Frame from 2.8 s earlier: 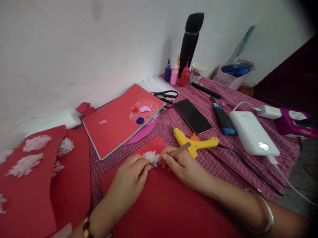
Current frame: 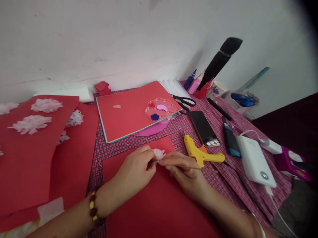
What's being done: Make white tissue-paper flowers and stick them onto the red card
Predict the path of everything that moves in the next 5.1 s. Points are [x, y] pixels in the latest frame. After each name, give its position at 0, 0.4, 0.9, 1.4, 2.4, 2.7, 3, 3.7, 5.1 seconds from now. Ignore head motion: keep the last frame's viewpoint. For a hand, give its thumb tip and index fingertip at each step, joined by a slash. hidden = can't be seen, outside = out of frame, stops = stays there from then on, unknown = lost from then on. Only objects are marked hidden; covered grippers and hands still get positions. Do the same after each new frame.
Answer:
thin wooden stick tool: [181, 166] [190, 157] [186, 163] [186, 166] [198, 162] [193, 177] outside outside outside
crumpled white tissue scrap: hidden hidden hidden hidden [128, 133] [123, 200] outside hidden [157, 220]
left hand: [151, 162]/[155, 166] [151, 162]/[157, 166] [150, 160]/[152, 164] [151, 159]/[154, 164] [130, 156]/[127, 152] unknown
right hand: [168, 166]/[160, 165] [171, 161]/[166, 160] [167, 164]/[161, 162] [165, 165]/[160, 161] [184, 157]/[179, 166] [179, 179]/[171, 182] outside outside outside

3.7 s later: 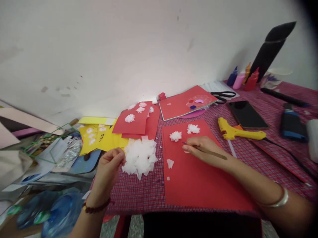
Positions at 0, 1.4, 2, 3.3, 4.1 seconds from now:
thin wooden stick tool: [206, 151] [203, 149] [210, 141] [202, 144] [205, 144]
small white tissue piece: [170, 163] hidden [175, 144] stops
left hand: [124, 152]/[117, 162] [169, 165]/[180, 149] [170, 141]/[168, 130] [173, 142]/[168, 131] [174, 143]/[169, 131]
right hand: [186, 147]/[192, 153] [186, 146]/[185, 149] [193, 141]/[189, 145] [189, 144]/[184, 147] [187, 144]/[184, 146]

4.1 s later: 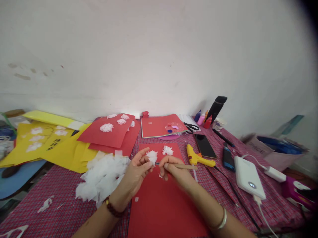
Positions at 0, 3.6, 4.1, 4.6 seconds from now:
thin wooden stick tool: [178, 166] [184, 145] [173, 153] [174, 151]
right hand: [164, 164]/[161, 167] [175, 145]/[174, 148] [164, 155]/[162, 159] [166, 154]/[164, 157]

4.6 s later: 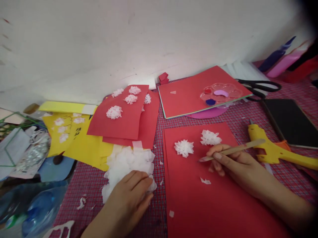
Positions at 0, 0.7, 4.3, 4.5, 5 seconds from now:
thin wooden stick tool: [233, 150] [255, 161] [240, 147] [240, 150] [239, 151]
small white tissue piece: [152, 184] [172, 171] hidden hidden hidden
left hand: [147, 191]/[155, 183] [172, 169]/[170, 164] [173, 168]/[178, 166] [144, 178]/[143, 184] [148, 189]/[151, 189]
right hand: [214, 153]/[208, 156] [233, 162]/[224, 161] [233, 146]/[227, 155] [224, 152]/[219, 158] [223, 155]/[218, 160]

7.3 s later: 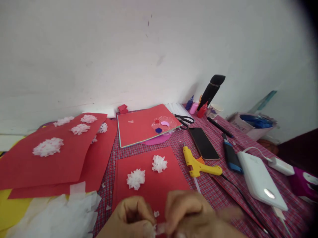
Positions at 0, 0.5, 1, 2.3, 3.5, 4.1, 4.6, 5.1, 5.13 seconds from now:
thin wooden stick tool: [201, 221] [191, 206] [190, 165] [187, 157] [172, 177] [183, 188] [175, 201] [175, 195] [175, 195]
small white tissue piece: [155, 229] [163, 197] [168, 178] hidden hidden hidden hidden hidden hidden
small white tissue piece: hidden hidden hidden hidden hidden [131, 205] [138, 206] [141, 210] [141, 210]
right hand: outside/[165, 230] outside/[163, 236] [172, 174]/[171, 180] [170, 164]/[169, 169] [159, 193]/[156, 196] [165, 194]/[156, 192] [155, 208]/[144, 205] [157, 205]/[150, 206] [157, 206]/[150, 205]

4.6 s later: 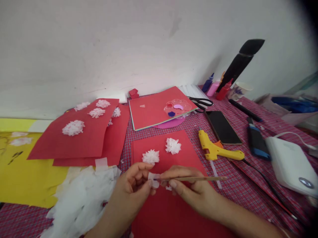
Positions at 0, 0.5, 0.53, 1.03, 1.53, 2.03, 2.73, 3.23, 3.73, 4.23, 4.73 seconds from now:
thin wooden stick tool: [191, 178] [192, 173] [192, 173] [190, 181] [196, 159] [202, 138] [192, 141] [213, 136] [186, 161] [186, 161] [204, 175]
small white tissue piece: [154, 180] [157, 183] [157, 183] [171, 181] [184, 179] [185, 149] hidden hidden hidden hidden hidden
small white tissue piece: [107, 228] [107, 228] [107, 228] [107, 228] [107, 228] [107, 228] [107, 228] [107, 228] [107, 228] [130, 204] [153, 179]
left hand: [154, 179]/[153, 169] [156, 181]/[154, 183] [156, 182]/[155, 183] [160, 196]/[157, 201] [168, 186]/[173, 170] [173, 146]/[174, 151] [172, 145]/[174, 150] [172, 141]/[175, 145] [102, 222]/[103, 229] [101, 232]/[105, 237] [159, 179]/[153, 182]
right hand: [171, 182]/[160, 179] [173, 181]/[167, 180] [173, 181]/[167, 179] [172, 197]/[164, 194] [187, 158]/[184, 168] [190, 145]/[187, 148] [183, 147]/[177, 148] [194, 141]/[190, 143] [171, 176]/[167, 178] [171, 176]/[168, 180] [190, 176]/[180, 176]

